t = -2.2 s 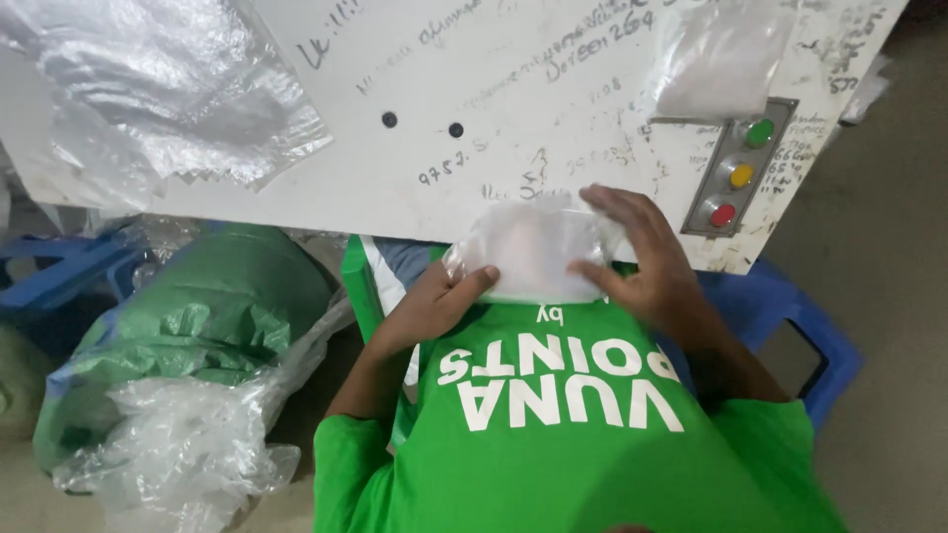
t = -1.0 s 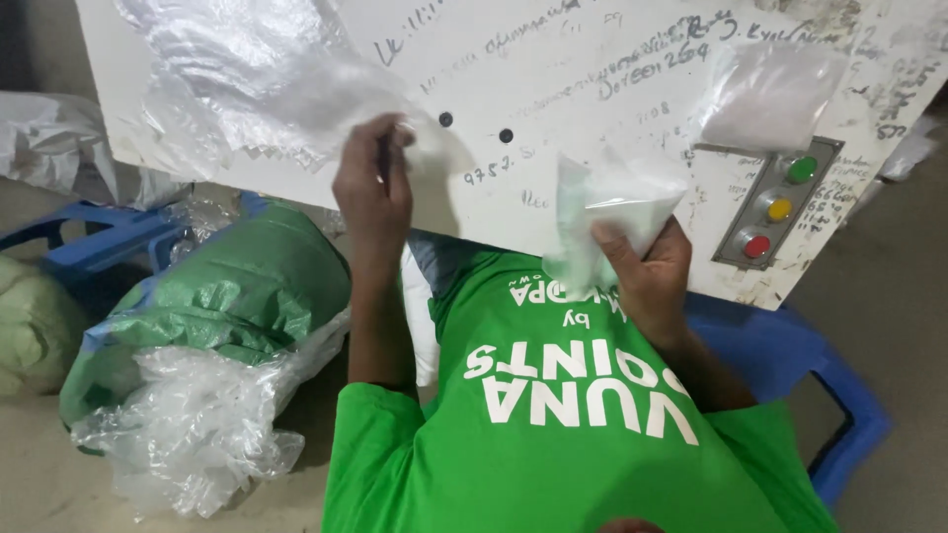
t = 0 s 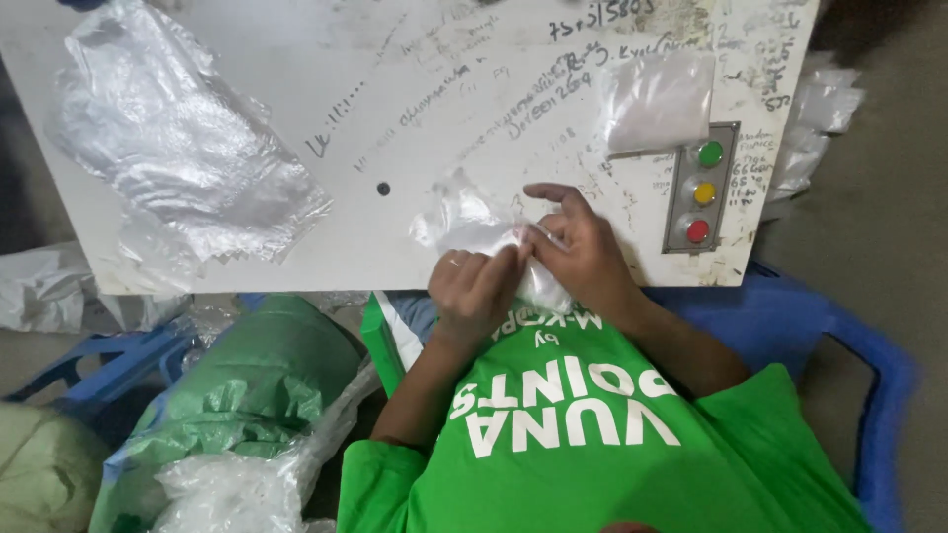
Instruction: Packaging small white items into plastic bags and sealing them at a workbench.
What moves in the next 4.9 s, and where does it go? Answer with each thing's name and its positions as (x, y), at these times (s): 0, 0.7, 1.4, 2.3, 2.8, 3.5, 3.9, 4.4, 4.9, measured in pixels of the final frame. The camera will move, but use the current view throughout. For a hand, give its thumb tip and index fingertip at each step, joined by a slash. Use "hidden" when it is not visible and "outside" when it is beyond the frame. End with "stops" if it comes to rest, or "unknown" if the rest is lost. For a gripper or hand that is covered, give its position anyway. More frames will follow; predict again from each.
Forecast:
folded bundle of white plastic bags: (521, 259) (530, 190) (524, 219) (528, 248) (484, 207) (486, 191) (502, 197) (535, 278) (573, 261)
clear plastic wrapper bag: (471, 219) (527, 183) (524, 214) (528, 243) (484, 207) (486, 191) (502, 197) (535, 278) (573, 261)
left hand: (521, 244)/(513, 240) (525, 201)/(509, 180) (513, 204)/(499, 200) (510, 219)/(499, 213) (475, 224)/(462, 237) (521, 228)/(517, 232) (532, 228)/(525, 229) (541, 231)/(529, 225) (560, 270)/(546, 276)
right hand: (528, 232)/(525, 195) (538, 198)/(551, 179) (527, 242)/(534, 191) (535, 217)/(543, 205) (648, 5)/outside (681, 46)/(685, 82) (632, 156)/(565, 184) (603, 224)/(524, 212) (613, 221)/(599, 235)

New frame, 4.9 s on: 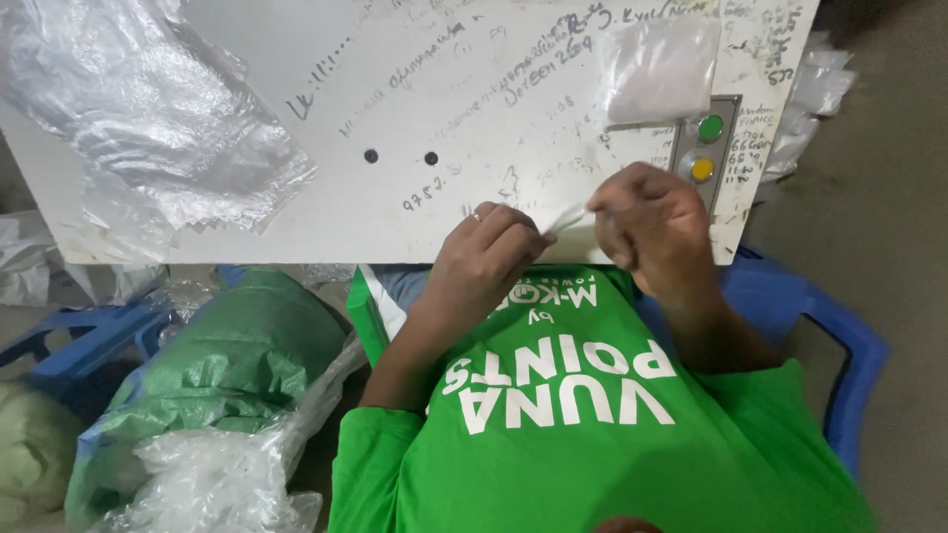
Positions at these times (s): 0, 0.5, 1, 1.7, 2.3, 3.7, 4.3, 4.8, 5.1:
folded bundle of white plastic bags: (566, 230) (538, 190) (518, 194) (645, 99) hidden hidden hidden hidden hidden
clear plastic wrapper bag: (566, 230) (538, 190) (518, 194) (645, 99) hidden hidden hidden hidden hidden
sealed white packet: (659, 71) (659, 71) (659, 71) (648, 49) hidden hidden hidden hidden hidden
left hand: (552, 240)/(537, 246) (527, 215)/(518, 182) (506, 202)/(483, 148) (497, 188)/(490, 163) (473, 159)/(472, 140) (459, 107)/(456, 119) outside outside outside
right hand: (609, 187)/(594, 202) (539, 217)/(550, 224) (523, 189)/(556, 187) (657, 76)/(680, 25) (855, 74)/(848, 73) (472, 105)/(468, 98) outside outside outside

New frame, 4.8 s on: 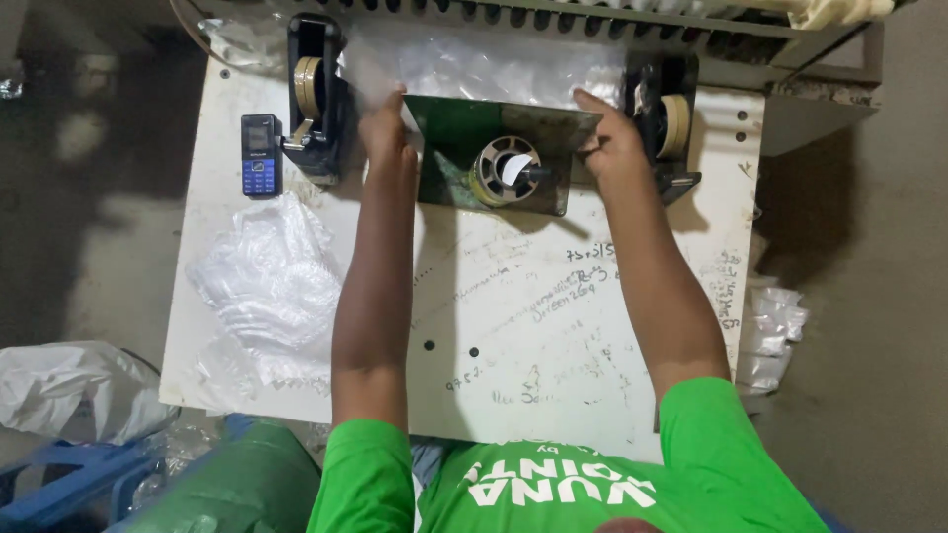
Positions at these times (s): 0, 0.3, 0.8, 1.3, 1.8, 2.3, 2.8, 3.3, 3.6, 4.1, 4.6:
bundle of white plastic bags: (570, 71) (640, 62) (714, 248) (555, 481) (546, 422) (548, 408) (562, 399) (545, 413) (534, 406) (557, 395) (597, 381)
bundle of white plastic bags: (415, 67) (343, 60) (504, 319) (490, 288) stops
clear plastic wrapper bag: hidden hidden hidden hidden hidden hidden (339, 331) (420, 363) (487, 384) (532, 369) (596, 375)
left hand: (399, 88)/(391, 96) (340, 109)/(317, 104) (478, 285)/(473, 260) (529, 488)/(520, 451) (508, 448)/(487, 410) (359, 356)/(344, 362) (329, 334)/(327, 346) (425, 372)/(414, 363) (470, 363)/(482, 376) (555, 393)/(552, 389) (634, 408)/(636, 392)
right hand: (577, 89)/(582, 92) (657, 110)/(707, 92) (725, 268)/(749, 219) (577, 510)/(570, 480) (548, 434)/(544, 407) (534, 426)/(544, 389) (560, 399)/(564, 373) (541, 421)/(548, 390) (537, 406)/(547, 385) (558, 405)/(557, 373) (626, 389)/(619, 386)

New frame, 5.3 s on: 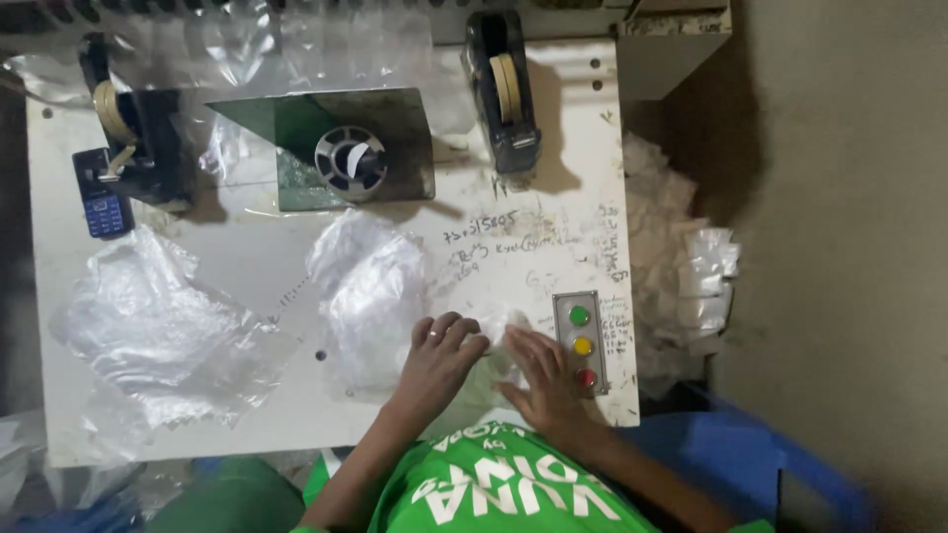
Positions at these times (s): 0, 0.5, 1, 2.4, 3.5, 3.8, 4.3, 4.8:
bundle of white plastic bags: (492, 378) (488, 381) (476, 387) (586, 306) hidden hidden hidden hidden
bundle of white plastic bags: (370, 296) (370, 296) (370, 296) (370, 296) (386, 313) (413, 336) (424, 427) (433, 395)
clear plastic wrapper bag: (492, 370) (488, 378) (476, 387) (586, 306) hidden hidden hidden hidden
left hand: (477, 352)/(477, 344) (471, 366)/(464, 357) (469, 366)/(457, 363) (435, 335)/(427, 334) (366, 309)/(336, 316) (384, 386)/(362, 366) (390, 398)/(381, 426) (358, 411)/(356, 396)
right hand: (493, 390)/(499, 344) (500, 361)/(500, 351) (526, 278)/(527, 262) (598, 328)/(610, 331) (389, 399)/(388, 373) (423, 395)/(442, 317) (415, 464)/(417, 435) (423, 402)/(426, 379)

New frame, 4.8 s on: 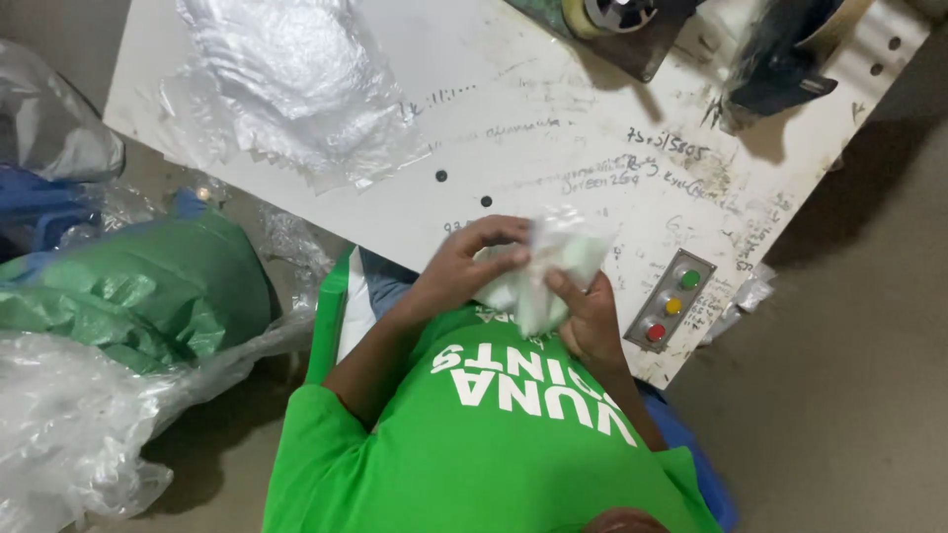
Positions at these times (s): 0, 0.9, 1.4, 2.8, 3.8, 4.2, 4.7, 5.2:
bundle of white plastic bags: (551, 271) (540, 256) (525, 244) (554, 256) (526, 227) (511, 249) (506, 254) (511, 276)
clear plastic wrapper bag: hidden (478, 179) (564, 211) (532, 210) (529, 222) (521, 243) (517, 248) (521, 274)
left hand: (518, 251)/(513, 235) (501, 201)/(490, 209) (524, 199)/(526, 214) (568, 237)/(563, 227) (527, 252)/(541, 223) (514, 231)/(515, 213) (516, 232)/(506, 224) (510, 244)/(505, 236)
right hand: (550, 274)/(558, 254) (541, 261)/(555, 242) (543, 266)/(551, 243) (567, 262)/(572, 233) (543, 241)/(552, 223) (519, 296)/(521, 257) (514, 291)/(520, 250) (534, 259)/(535, 244)

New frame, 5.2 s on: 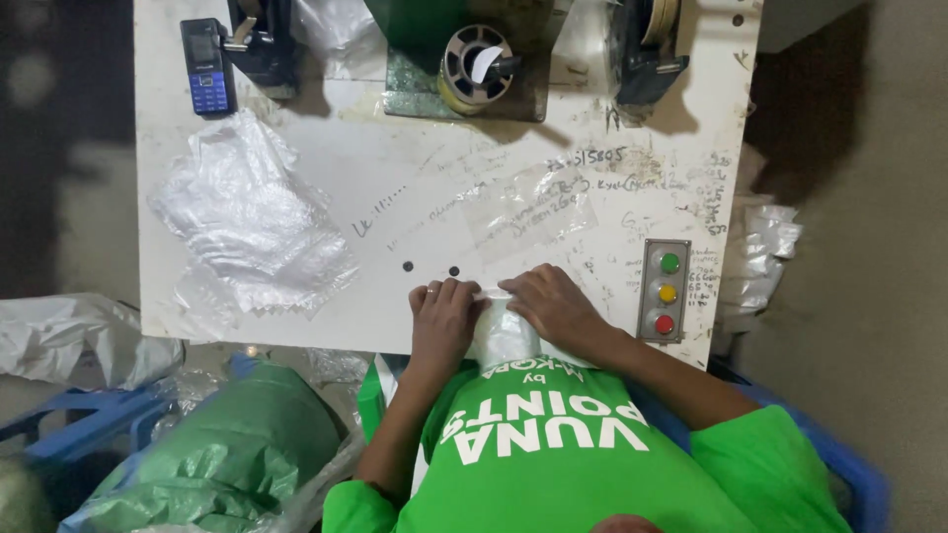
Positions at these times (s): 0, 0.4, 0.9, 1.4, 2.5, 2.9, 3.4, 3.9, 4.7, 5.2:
bundle of white plastic bags: (504, 329) (508, 332) (479, 287) (487, 283) hidden hidden hidden hidden hidden hidden
clear plastic wrapper bag: (504, 326) (508, 332) (479, 287) (487, 283) hidden hidden hidden hidden hidden hidden
empty clear plastic bag: (529, 212) (529, 212) (529, 212) (529, 212) (565, 223) (499, 219) (504, 222) (256, 223) hidden hidden
loose crumpled clear plastic bag: (585, 44) (585, 44) (585, 44) (585, 44) (585, 44) (585, 44) (585, 44) (585, 44) (585, 44) (572, 102)
left hand: (485, 303)/(478, 297) (492, 306)/(480, 307) (486, 312)/(483, 318) (517, 315)/(516, 321) (518, 252)/(531, 234) (446, 216)/(435, 204) (500, 219)/(488, 213) (238, 215)/(214, 230) (426, 204)/(419, 197) (477, 199)/(470, 190)
right hand: (507, 308)/(504, 294) (512, 298)/(507, 273) (674, 42)/(666, 63) (593, 214)/(595, 233) (679, 248)/(690, 229) (521, 264)/(528, 242) (555, 252)/(546, 229) (546, 254)/(546, 235) (598, 63)/(631, 28) (546, 185)/(556, 186)

